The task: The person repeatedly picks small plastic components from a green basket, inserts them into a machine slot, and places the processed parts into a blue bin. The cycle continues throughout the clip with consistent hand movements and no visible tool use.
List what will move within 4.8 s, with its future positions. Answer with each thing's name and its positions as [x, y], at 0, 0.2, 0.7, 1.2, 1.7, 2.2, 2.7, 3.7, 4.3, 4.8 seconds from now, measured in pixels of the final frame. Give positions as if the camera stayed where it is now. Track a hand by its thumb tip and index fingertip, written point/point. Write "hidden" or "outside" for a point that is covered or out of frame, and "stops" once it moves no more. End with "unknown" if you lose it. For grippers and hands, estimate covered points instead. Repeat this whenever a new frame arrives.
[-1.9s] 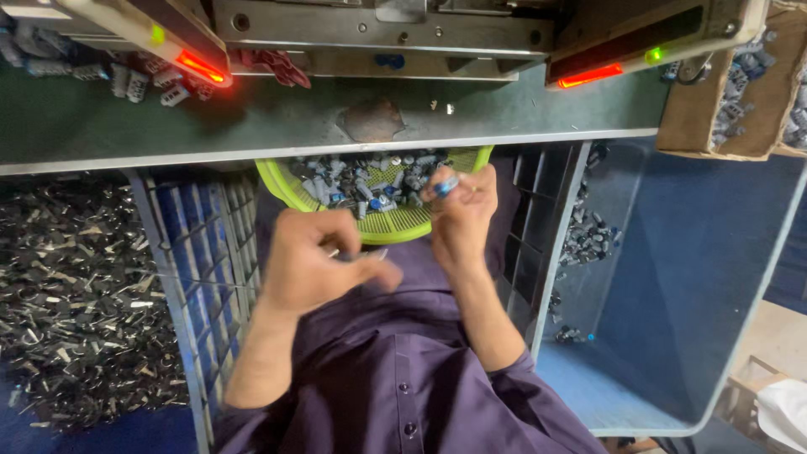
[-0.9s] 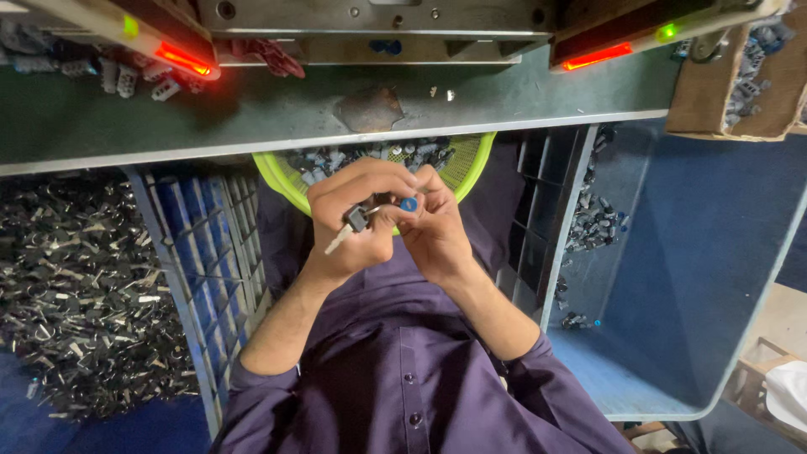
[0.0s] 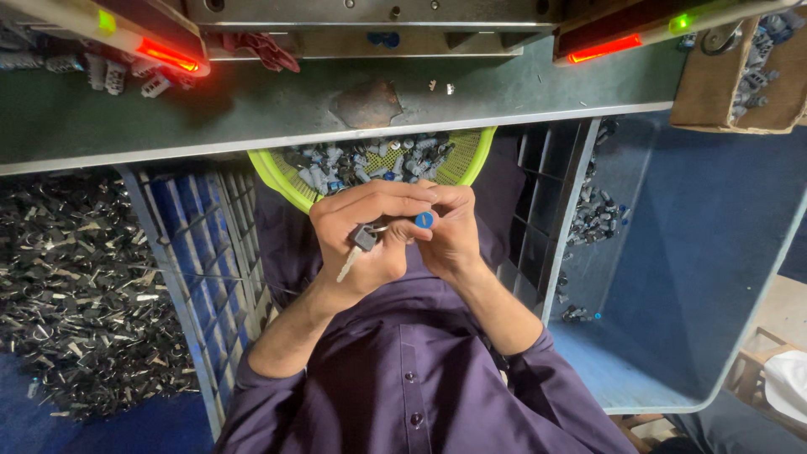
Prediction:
grey lock cylinder with blue cap: [424, 219] [422, 216] [413, 207] outside outside hidden hidden hidden hidden hidden
black-headed keys on a ring: [362, 240] [359, 232] [355, 221] [283, 121] [237, 184] hidden hidden hidden hidden hidden
grey lock cylinder with blue cap: hidden hidden hidden hidden [300, 184] [379, 185] [357, 219] [411, 185] hidden hidden
left hand: [421, 208]/[423, 202] [425, 208]/[424, 199] [405, 197]/[415, 187] [321, 90]/[294, 124] [277, 155]/[298, 172] [387, 176]/[382, 164] [343, 225]/[332, 215] [353, 230]/[337, 229] [368, 192]/[360, 175] [407, 172]/[418, 157]
right hand: [417, 211]/[412, 208] [422, 211]/[413, 209] [404, 208]/[395, 180] outside [413, 136]/[411, 134] [401, 182]/[406, 171] [360, 204]/[391, 180] [404, 201]/[412, 178] unknown

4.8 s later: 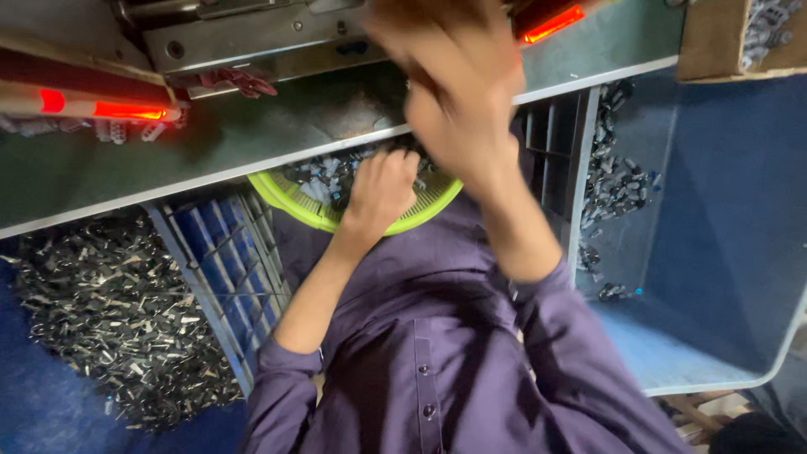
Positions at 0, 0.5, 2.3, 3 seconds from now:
grey lock cylinder with blue cap: hidden hidden [366, 209] [394, 192]
left hand: [407, 169]/[416, 153] [387, 190]/[377, 160] [338, 217]/[343, 211] [380, 207]/[372, 199]
right hand: [418, 68]/[400, 53] [401, 193]/[399, 171] [410, 52]/[390, 52] [396, 198]/[419, 176]

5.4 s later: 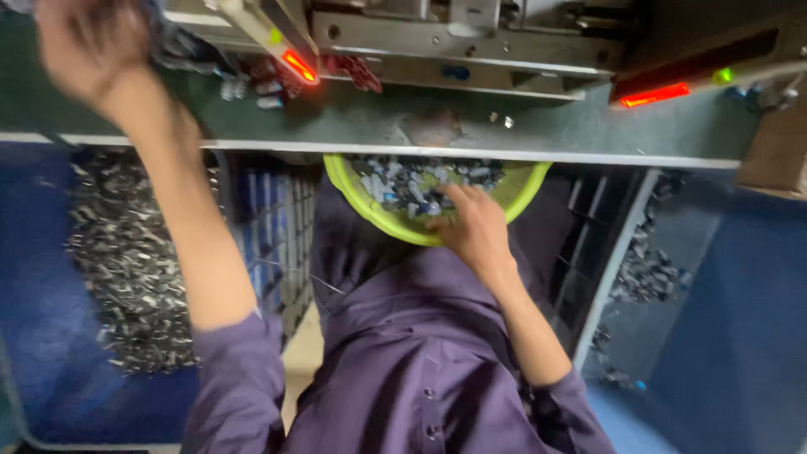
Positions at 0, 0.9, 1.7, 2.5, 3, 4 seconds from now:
grey lock cylinder with blue cap: hidden [423, 210] [479, 198] [480, 9] hidden hidden
grey lock cylinder with blue cap: hidden hidden [385, 236] [423, 219] [444, 209] [448, 208]
black-headed keys on a ring: hidden hidden hidden hidden [404, 216] [394, 258]
left hand: [141, 7]/[115, 15] [412, 216]/[404, 192] [411, 219]/[411, 213] [378, 207]/[389, 217] [422, 213]/[418, 203] [395, 249]/[402, 245]
right hand: [429, 223]/[438, 190] [430, 212]/[425, 200] [473, 201]/[493, 185] [507, 76]/[492, 73] [446, 216]/[450, 203] [453, 210]/[461, 204]

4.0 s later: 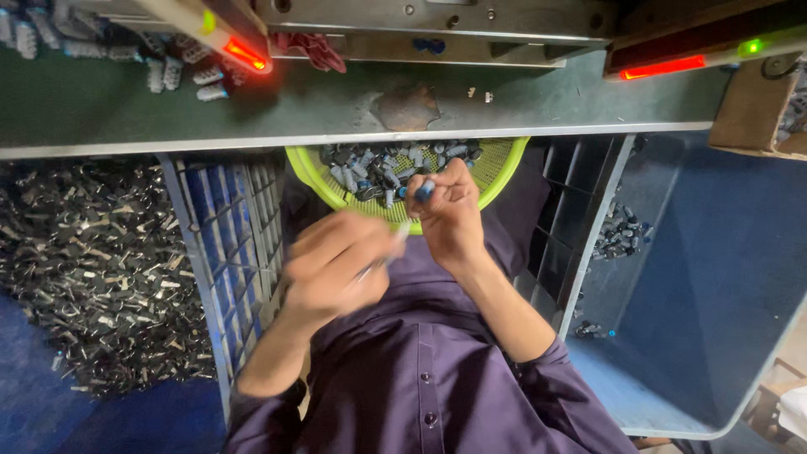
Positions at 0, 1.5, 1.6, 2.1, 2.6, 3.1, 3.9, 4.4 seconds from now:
black-headed keys on a ring: hidden hidden hidden [395, 197] [44, 377] hidden hidden hidden
left hand: [378, 247]/[386, 245] [383, 176]/[383, 165] [382, 178]/[382, 175] [391, 193]/[391, 185] [163, 251]/[264, 269] [400, 234]/[395, 207] [420, 223]/[418, 194] [420, 218]/[411, 189]

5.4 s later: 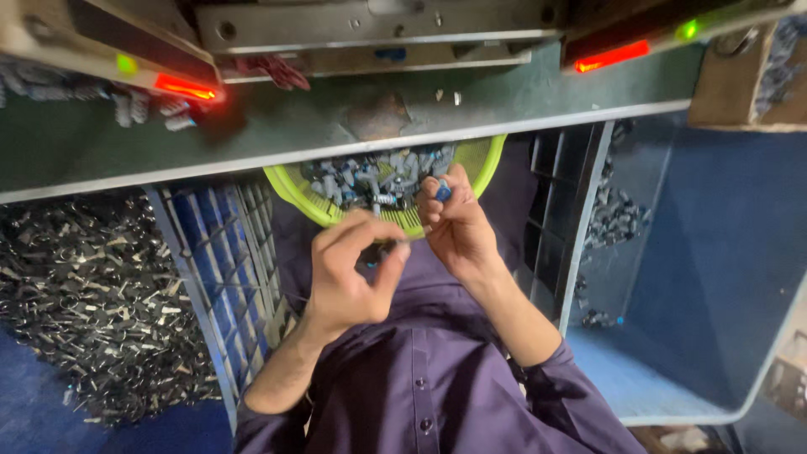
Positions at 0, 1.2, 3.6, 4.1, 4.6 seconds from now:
grey lock cylinder with blue cap: [443, 190] outside hidden hidden hidden
left hand: [400, 242]/[397, 236] [378, 220]/[369, 211] unknown
right hand: [438, 197]/[451, 181] [388, 217]/[390, 209] [346, 188]/[344, 172] [348, 201]/[362, 198] [423, 2]/outside

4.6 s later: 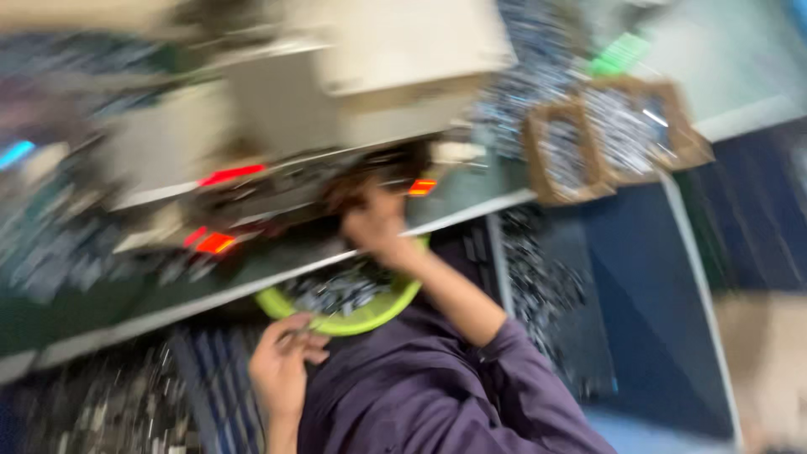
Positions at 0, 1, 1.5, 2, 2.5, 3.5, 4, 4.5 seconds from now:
grey lock cylinder with blue cap: hidden [345, 309] [350, 301] [362, 290] [349, 259] [321, 191] hidden hidden
grey lock cylinder with blue cap: hidden hidden hidden hidden hidden [356, 305] [352, 321] [353, 316]
left hand: [301, 336]/[304, 323] [336, 312]/[327, 304] [336, 307]/[331, 299] [305, 370]/[309, 361] [347, 308]/[341, 300] [336, 295]/[338, 292] [334, 296]/[334, 298] [312, 294]/[318, 294]
right hand: [332, 192]/[325, 176] [333, 308]/[333, 288] [343, 294]/[345, 283] [354, 284]/[366, 275] [333, 171]/[319, 156] [358, 322]/[359, 288] [370, 280]/[370, 270] [352, 311]/[351, 289]

